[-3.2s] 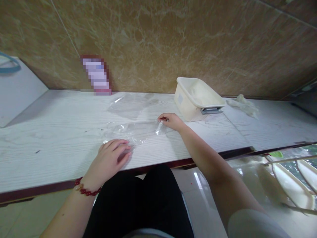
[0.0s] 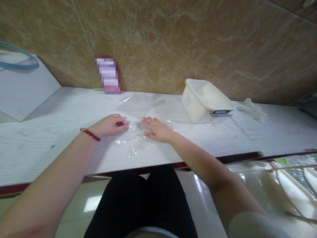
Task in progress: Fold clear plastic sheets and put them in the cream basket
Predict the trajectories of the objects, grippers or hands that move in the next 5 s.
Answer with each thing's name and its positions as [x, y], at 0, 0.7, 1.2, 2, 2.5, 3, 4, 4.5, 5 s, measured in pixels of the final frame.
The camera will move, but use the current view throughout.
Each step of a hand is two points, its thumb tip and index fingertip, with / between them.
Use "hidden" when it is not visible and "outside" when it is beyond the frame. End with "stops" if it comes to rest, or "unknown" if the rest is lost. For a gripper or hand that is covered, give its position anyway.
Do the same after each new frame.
clear plastic glove: [139, 134] [141, 134] [146, 135] [140, 134] stops
left hand: [129, 127]/[125, 128] [122, 127]/[117, 128] [147, 133]/[148, 123] [122, 125]/[120, 126] [122, 124]/[119, 123] [119, 125]/[120, 123] [122, 131]/[122, 123] [121, 132]/[122, 125] [118, 128]/[113, 132]
right hand: [144, 134]/[141, 122] [149, 132]/[147, 121] [148, 133]/[147, 121] unknown

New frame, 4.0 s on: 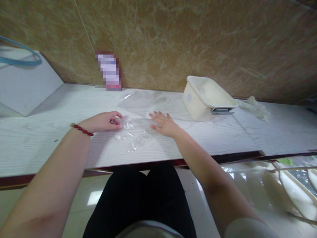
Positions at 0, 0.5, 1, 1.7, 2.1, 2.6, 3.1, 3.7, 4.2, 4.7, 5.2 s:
clear plastic glove: [141, 130] [142, 130] [141, 131] [144, 129] [146, 128] [139, 129] [139, 129] [141, 129] [143, 125] stops
left hand: [122, 127]/[123, 120] [121, 128]/[122, 121] [118, 124]/[114, 128] [126, 115]/[126, 114] [146, 133]/[144, 121] [119, 119]/[119, 115] [131, 150]/[132, 150] [132, 132]/[132, 133] [140, 124]/[137, 117] stops
right hand: [151, 125]/[150, 114] [165, 116]/[166, 109] [165, 117]/[165, 110] [169, 117]/[168, 114] [153, 125]/[150, 117] [153, 127]/[149, 118] [150, 142]/[146, 137] [150, 133]/[147, 132] [148, 129]/[150, 128] [151, 123]/[149, 115] [152, 125]/[151, 123]

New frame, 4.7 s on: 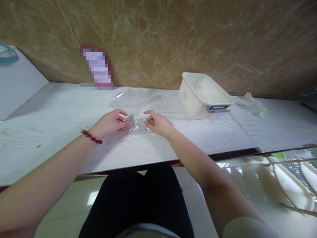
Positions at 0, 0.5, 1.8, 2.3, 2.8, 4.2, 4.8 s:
left hand: [131, 124]/[128, 117] [133, 124]/[130, 116] [136, 137]/[136, 130] [136, 136]/[134, 133] [134, 131]/[132, 131] [130, 124]/[123, 129] [129, 130]/[122, 126]
right hand: [145, 123]/[143, 115] [146, 125]/[145, 123] [145, 125]/[144, 123] [146, 126]/[144, 125] [145, 124]/[141, 123] [154, 127]/[150, 128] [148, 134]/[150, 134]

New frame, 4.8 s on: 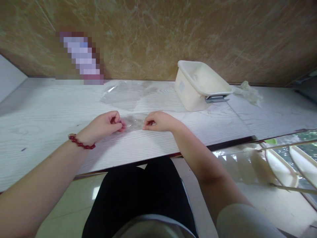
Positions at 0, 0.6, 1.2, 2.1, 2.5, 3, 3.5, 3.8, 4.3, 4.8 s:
left hand: [124, 126]/[116, 122] [129, 124]/[129, 120] [127, 121]/[124, 124] [127, 123]/[123, 125] [127, 123]/[123, 125] [127, 123]/[122, 125] [126, 122]/[124, 119] [127, 122]/[125, 120] [140, 142]/[139, 124] [134, 138]/[133, 122]
right hand: [144, 129]/[146, 129] [143, 130]/[146, 129] [142, 127]/[149, 129] [144, 114]/[144, 115] [144, 119]/[142, 110] [143, 121]/[137, 112] [135, 142]/[129, 125] [135, 151]/[131, 131] [135, 150]/[133, 131] [136, 147]/[132, 130]

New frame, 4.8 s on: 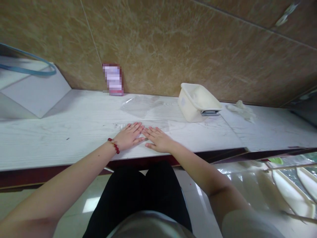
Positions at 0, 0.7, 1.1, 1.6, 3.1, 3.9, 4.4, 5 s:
left hand: [144, 139]/[143, 127] [117, 132]/[117, 122] [149, 146]/[149, 135] [116, 142]/[121, 139] [130, 123]/[128, 122] [125, 128]/[121, 129] [124, 129]/[122, 130] [140, 123]/[140, 123]

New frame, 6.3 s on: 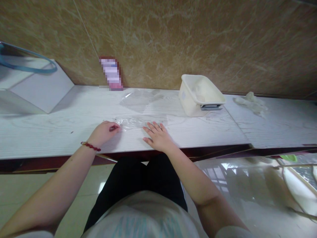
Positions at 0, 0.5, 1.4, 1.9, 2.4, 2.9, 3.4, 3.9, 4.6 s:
left hand: [121, 129]/[120, 130] [141, 135]/[142, 126] [119, 134]/[121, 134] [121, 131]/[121, 129] [120, 130]/[120, 131] [121, 128]/[117, 131] [121, 127]/[118, 119] [122, 129]/[136, 126] [121, 129]/[132, 125]

